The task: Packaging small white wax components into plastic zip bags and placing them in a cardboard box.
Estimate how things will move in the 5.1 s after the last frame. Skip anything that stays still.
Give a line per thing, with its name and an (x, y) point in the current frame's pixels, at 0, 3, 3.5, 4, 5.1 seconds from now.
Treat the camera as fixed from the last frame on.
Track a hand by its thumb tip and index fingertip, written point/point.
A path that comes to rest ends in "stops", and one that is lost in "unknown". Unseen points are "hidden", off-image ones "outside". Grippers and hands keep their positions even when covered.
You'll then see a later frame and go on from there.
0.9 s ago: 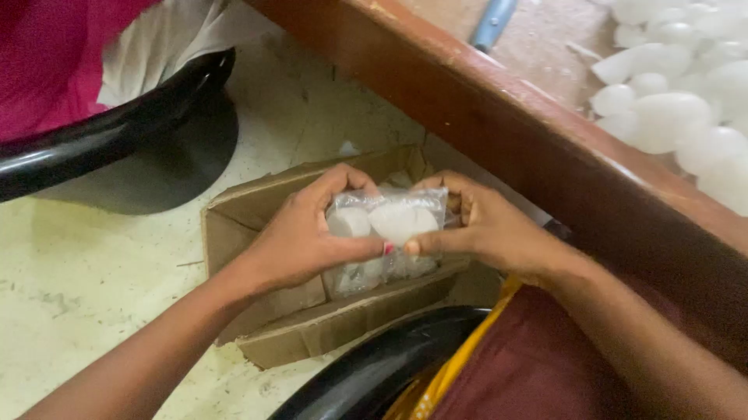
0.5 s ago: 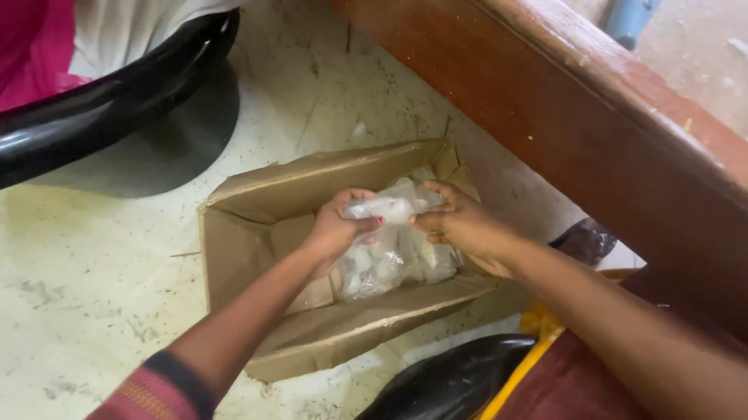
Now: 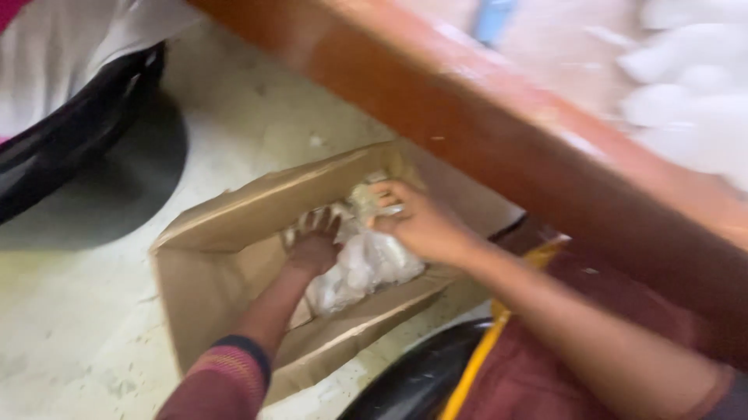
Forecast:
left hand: (343, 246)/(339, 217) outside outside outside outside

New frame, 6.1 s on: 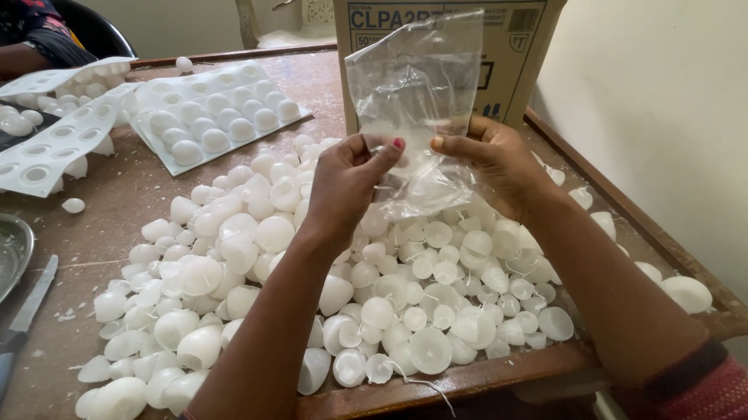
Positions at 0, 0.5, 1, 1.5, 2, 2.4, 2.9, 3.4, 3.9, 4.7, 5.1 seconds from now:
clear plastic zip bag: (417, 117) (377, 118) (370, 206) (375, 199) (383, 144) (411, 131) (415, 128) (398, 163) (387, 173) (377, 164) (381, 158)
white wax cone with wick: hidden hidden hidden hidden hidden hidden hidden (468, 141) (404, 158) hidden hidden
left hand: (397, 143)/(396, 146) (324, 126)/(320, 128) (349, 117)/(302, 76) (325, 125)/(315, 139) (306, 129)/(299, 132) (341, 148)/(346, 126) (356, 160)/(349, 129) (369, 150)/(363, 154) (377, 161)/(374, 156) (362, 157)/(373, 145) (357, 157)/(367, 136)
right hand: (445, 139)/(444, 135) (433, 178)/(445, 172) (435, 202)/(436, 194) (444, 170)/(455, 173) (460, 141)/(458, 143) (398, 301)/(366, 273) (400, 314)/(360, 283) (478, 181)/(455, 130) (393, 187)/(401, 151) (384, 178)/(392, 145) (397, 141)/(383, 127)

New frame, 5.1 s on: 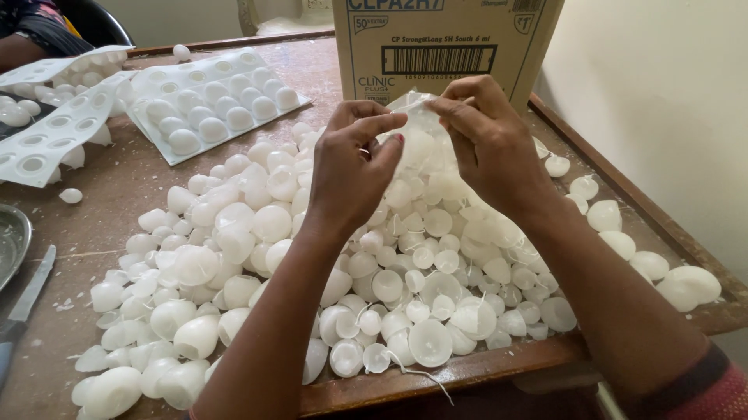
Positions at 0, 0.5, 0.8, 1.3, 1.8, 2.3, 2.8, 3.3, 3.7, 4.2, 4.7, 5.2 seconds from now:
clear plastic zip bag: (418, 140) (408, 135) (410, 136) (414, 122) (399, 123) (412, 124) (410, 119) (401, 113) (395, 121) (423, 99) (416, 141) (420, 142)
white wax cone: (337, 285) (337, 285) (341, 283) (392, 176) hidden hidden hidden hidden hidden hidden hidden hidden
white wax cone: hidden hidden hidden hidden hidden hidden hidden (405, 164) (393, 110) hidden hidden hidden
left hand: (393, 138)/(405, 116) (374, 129)/(379, 90) (381, 134)/(388, 91) (379, 134)/(393, 91) (392, 132)/(392, 78) (399, 156)/(380, 72) (388, 151)/(378, 70) (387, 146)/(380, 65) (394, 150)/(381, 72) (390, 118)/(383, 76) (335, 79)/(321, 51) (373, 106)/(345, 83)
right hand: (437, 123)/(423, 107) (371, 297)/(366, 274) (366, 291)/(328, 270) (392, 216)/(407, 178) (424, 140)/(409, 119) (385, 289)/(379, 265) (382, 288)/(355, 277) (418, 197)/(425, 154) (409, 148)/(393, 96) (466, 84)/(471, 76) (474, 106)/(474, 55) (466, 105)/(451, 100)

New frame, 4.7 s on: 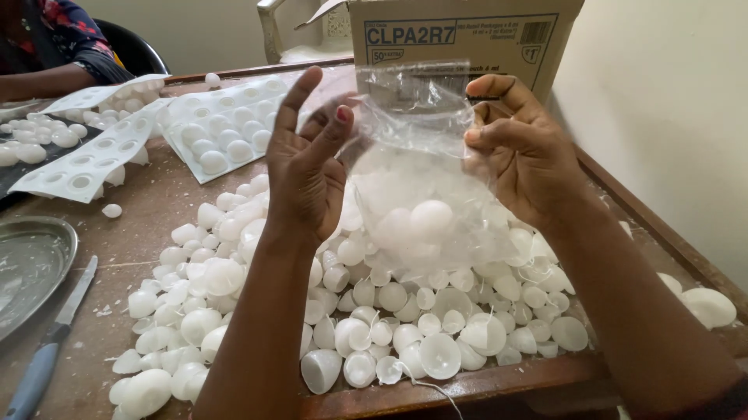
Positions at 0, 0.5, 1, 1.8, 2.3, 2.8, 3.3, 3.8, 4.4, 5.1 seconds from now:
clear plastic zip bag: (421, 169) (425, 169) (420, 163) (423, 182) (422, 203) (414, 204) stops
left hand: (346, 114)/(332, 90) (381, 138)/(354, 116) (393, 145)/(409, 130) (380, 143)/(382, 131) (364, 144)/(370, 146) (350, 129)/(361, 155) (394, 172)/(345, 139) (394, 169)/(343, 120) (399, 171)/(354, 126) (355, 171)/(322, 124)
right hand: (474, 136)/(473, 91) (467, 135)/(453, 131) (502, 104)/(480, 103) (459, 142)/(450, 136) (484, 138)/(475, 147) (475, 142)/(464, 160) (439, 174)/(469, 122) (434, 175)/(447, 117) (431, 174)/(444, 117) (439, 168)/(453, 122)

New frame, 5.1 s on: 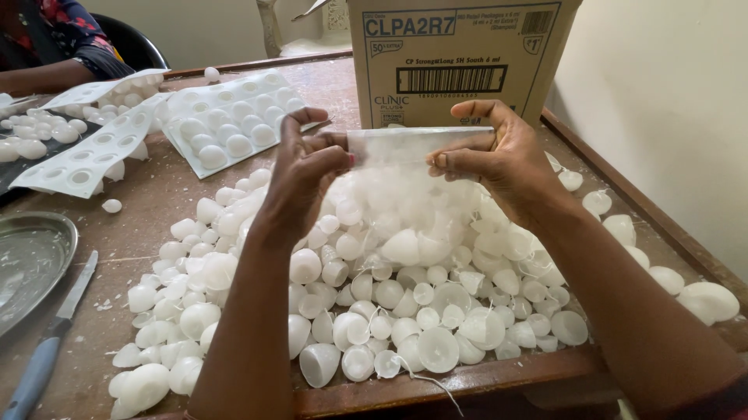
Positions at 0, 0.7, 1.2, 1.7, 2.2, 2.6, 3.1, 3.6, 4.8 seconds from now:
clear plastic zip bag: (418, 196) (410, 198) (411, 196) (407, 195) (414, 182) (416, 189) (418, 201) (418, 224) hidden
left hand: (356, 161)/(325, 114) (382, 158)/(347, 124) (379, 155)/(343, 122) (369, 150)/(339, 118) (391, 179)/(392, 166) (376, 183)/(373, 159) (379, 171)/(369, 152) (357, 205)/(366, 197) outside
right hand: (442, 158)/(458, 111) (456, 156)/(466, 111) (468, 147)/(462, 111) (442, 180)/(437, 152) (444, 160)/(439, 153) (447, 169)/(437, 147) (446, 158)/(442, 155) (476, 161)/(461, 158) outside

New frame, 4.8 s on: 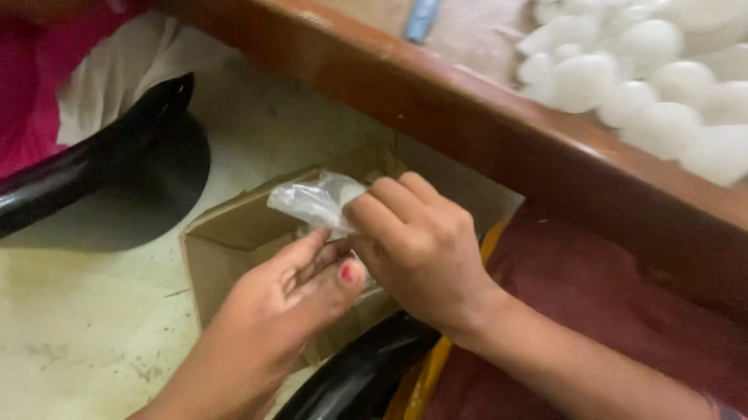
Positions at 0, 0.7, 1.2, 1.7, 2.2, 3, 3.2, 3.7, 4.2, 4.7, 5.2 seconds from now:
clear plastic zip bag: hidden (245, 253) (296, 231) (301, 235) (287, 237) (287, 237) (287, 237) (287, 237) hidden hidden hidden
open brown cardboard box: (286, 245) (286, 245) (286, 245) (286, 245) (294, 256) (261, 260) (249, 258) (244, 256) (302, 254) hidden hidden
left hand: (355, 277)/(346, 235) (262, 246)/(279, 246) (302, 218)/(311, 218) (318, 236)/(302, 222) (191, 241)/(201, 214) (151, 293)/(148, 274) (326, 282)/(317, 260) (312, 270)/(324, 239) (515, 232)/(491, 219) outside outside
right hand: (360, 226)/(363, 217) (308, 243)/(318, 212) (343, 238)/(344, 208) (363, 260)/(327, 234) (412, 209)/(419, 193) (380, 201)/(365, 183) (370, 223)/(362, 203) (364, 260)/(352, 228) (560, 302)/(528, 255) outside outside

